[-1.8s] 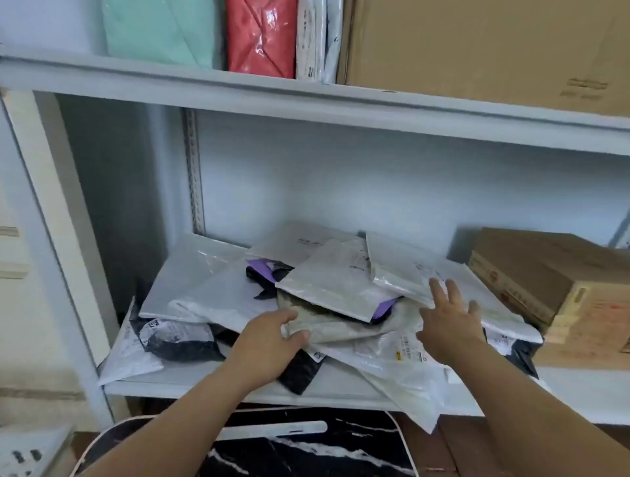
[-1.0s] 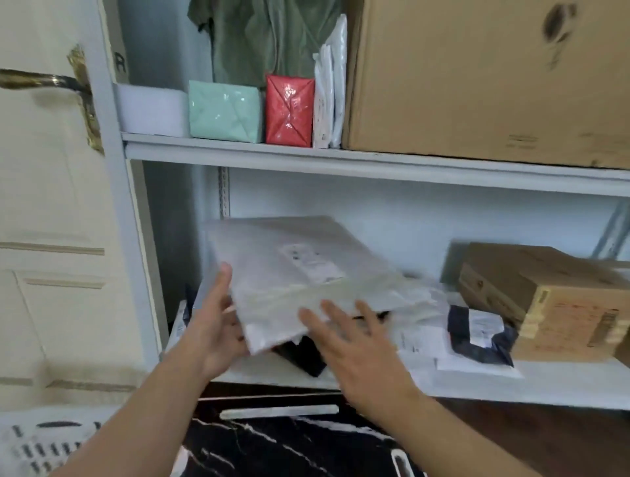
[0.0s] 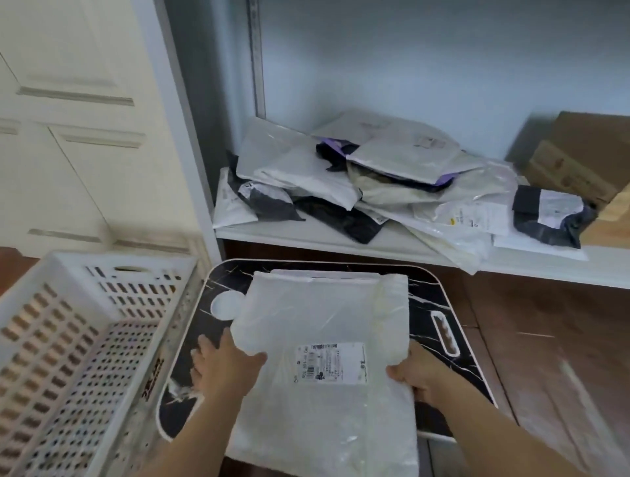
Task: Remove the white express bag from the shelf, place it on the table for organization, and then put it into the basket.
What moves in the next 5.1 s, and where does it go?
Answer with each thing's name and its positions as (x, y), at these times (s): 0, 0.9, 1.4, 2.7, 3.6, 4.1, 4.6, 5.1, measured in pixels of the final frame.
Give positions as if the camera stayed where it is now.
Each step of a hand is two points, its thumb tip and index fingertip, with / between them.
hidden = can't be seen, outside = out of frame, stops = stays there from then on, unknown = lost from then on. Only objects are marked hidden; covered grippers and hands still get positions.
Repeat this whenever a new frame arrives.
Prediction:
large white bubble mailer with yellowish tape: (325, 369) (322, 340) (319, 344) (290, 347) (44, 348) (86, 383) (105, 378) (124, 398)
left hand: (265, 350)/(222, 325) (316, 345)/(299, 320) (306, 353)/(289, 327) (211, 308)/(204, 304) outside outside (80, 424)/outside (180, 386)/(173, 360)
right hand: (384, 373)/(383, 354) (327, 349)/(343, 325) (350, 319)/(368, 295) (352, 310)/(366, 312) (117, 264)/(101, 260) (144, 300)/(128, 287) (166, 316)/(171, 309) (166, 308)/(170, 306)

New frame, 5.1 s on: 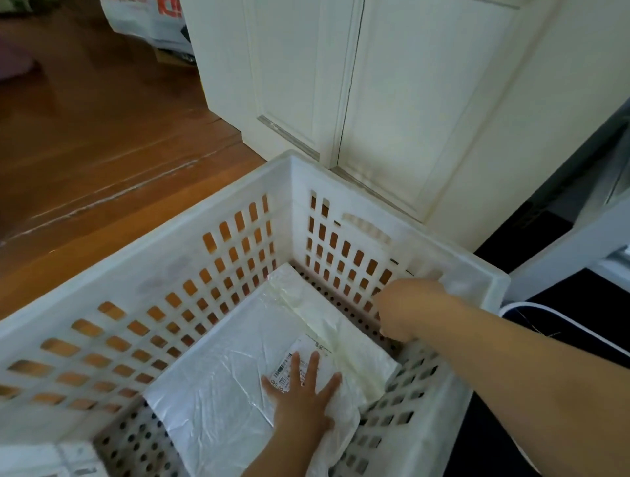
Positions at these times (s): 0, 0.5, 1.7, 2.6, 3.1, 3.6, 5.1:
large white bubble mailer with yellowish tape: (271, 379) (268, 376) (275, 351) stops
left hand: (337, 420)/(340, 371) (349, 356)/(341, 331) outside/(621, 455) outside/(621, 461) outside unknown
right hand: (388, 319)/(388, 313) (473, 249)/(462, 228) outside outside unknown

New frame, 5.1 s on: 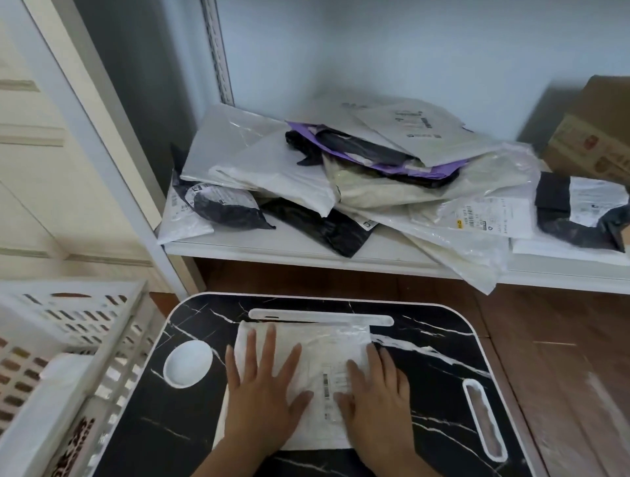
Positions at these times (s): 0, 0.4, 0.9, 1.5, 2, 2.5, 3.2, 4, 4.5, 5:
medium white bubble mailer: (305, 386) (299, 385) (301, 386) (304, 381) (226, 358) outside (76, 407) (72, 388) (42, 400) hidden
left hand: (309, 386)/(292, 361) (311, 403)/(300, 365) (303, 387)/(299, 368) (266, 362)/(254, 316) (170, 340)/(167, 323) outside (60, 455)/(55, 446) (107, 410)/(101, 398) (51, 349)/(50, 344) (161, 255)/(162, 247)
right hand: (339, 390)/(352, 372) (315, 387)/(328, 347) (315, 368)/(327, 354) (326, 353)/(355, 311) (279, 360)/(286, 346) (47, 340)/(56, 329) (59, 347)/(80, 331) (72, 348)/(92, 334) (56, 354)/(77, 325) (261, 274)/(270, 258)

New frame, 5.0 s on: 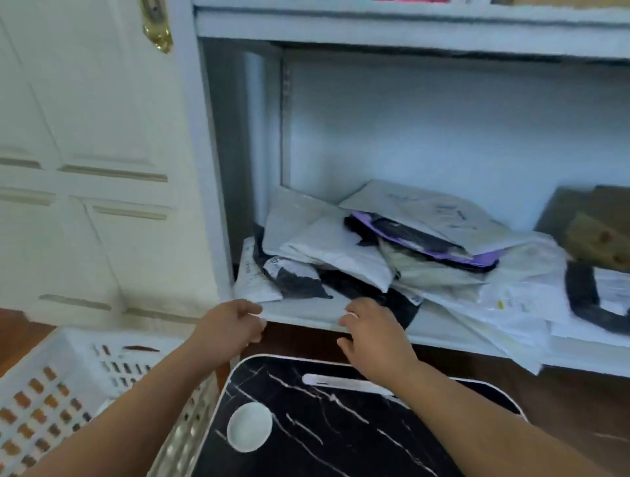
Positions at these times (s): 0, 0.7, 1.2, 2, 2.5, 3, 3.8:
small white bubble mailer with barcode label: (455, 222) (467, 219) (366, 283) outside outside outside outside
left hand: (265, 320)/(263, 313) (374, 289)/(376, 285) (344, 296)/(333, 280) (341, 465)/(320, 411) outside/(335, 437) (358, 472)/(337, 437) (313, 459)/(282, 428)
right hand: (339, 341)/(344, 327) (457, 253)/(462, 250) (418, 377)/(413, 378) (388, 463)/(393, 416) outside/(370, 461) outside/(367, 457) outside/(404, 437)

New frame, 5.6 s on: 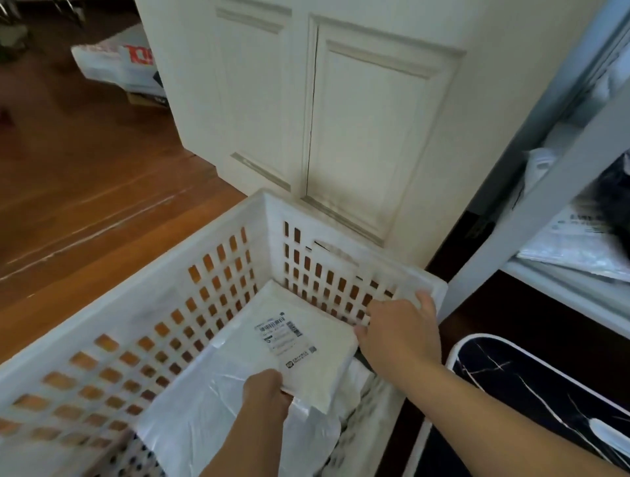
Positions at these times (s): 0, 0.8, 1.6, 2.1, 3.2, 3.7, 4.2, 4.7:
right hand: (355, 316)/(365, 317) (346, 314)/(355, 299) unknown

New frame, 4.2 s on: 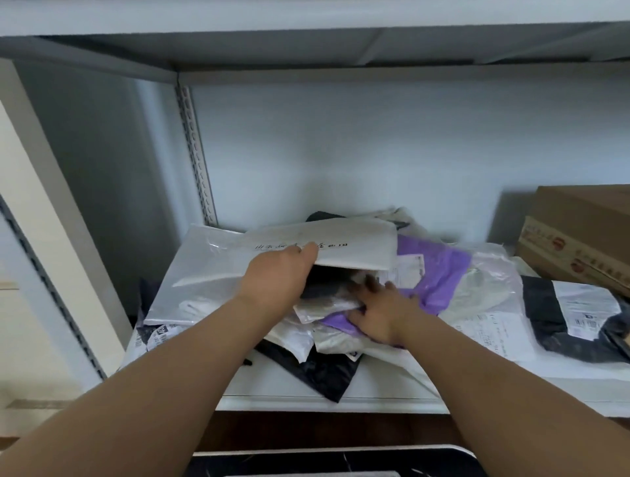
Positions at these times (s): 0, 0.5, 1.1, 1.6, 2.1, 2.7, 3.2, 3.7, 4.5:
white mailer with red Chinese lettering: (300, 251) (252, 189) (83, 285) outside outside outside outside outside outside
dark gray plastic mailer: (327, 279) (327, 279) (331, 264) (337, 266) stops
left hand: (287, 262)/(307, 239) (177, 203)/(190, 195) outside outside outside/(254, 415) outside outside outside outside
right hand: (348, 313)/(346, 278) (376, 304)/(378, 303) (279, 308)/(338, 239) outside/(347, 459) outside outside outside outside outside

